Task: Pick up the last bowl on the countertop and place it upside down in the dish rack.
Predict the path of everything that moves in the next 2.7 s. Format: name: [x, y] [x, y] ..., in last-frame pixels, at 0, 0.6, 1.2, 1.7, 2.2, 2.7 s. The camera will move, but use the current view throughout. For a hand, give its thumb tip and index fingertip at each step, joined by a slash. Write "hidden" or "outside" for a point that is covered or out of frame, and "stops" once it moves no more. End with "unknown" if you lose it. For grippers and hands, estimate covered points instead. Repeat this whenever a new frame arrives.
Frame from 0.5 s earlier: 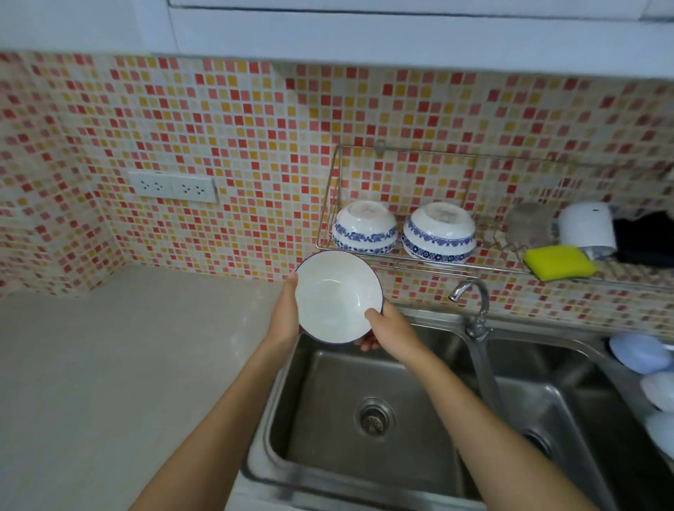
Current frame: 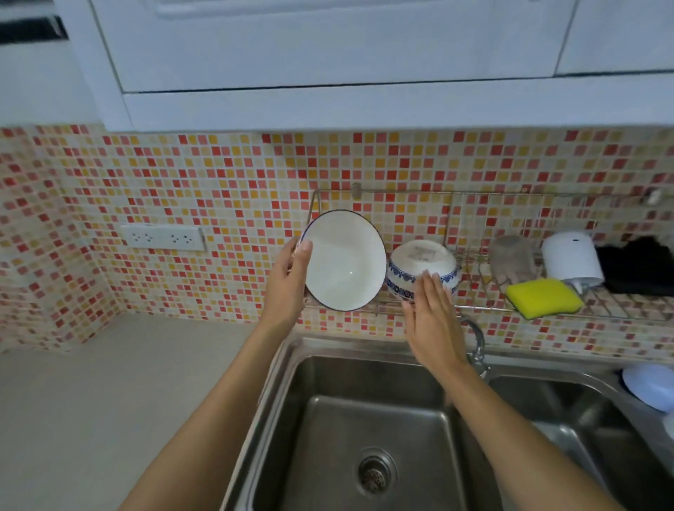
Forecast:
white bowl with blue floral pattern: [343, 260] [355, 237] [353, 255] stops
left hand: [308, 240]/[303, 233] [361, 267]/[357, 227] [358, 290]/[360, 249] [354, 292]/[361, 255] [361, 288]/[363, 248] [357, 273]/[346, 242]
right hand: [405, 299]/[420, 276] [407, 307]/[431, 283] [407, 307]/[430, 282] [408, 308]/[430, 282] [409, 302]/[428, 281] [414, 281]/[429, 254]

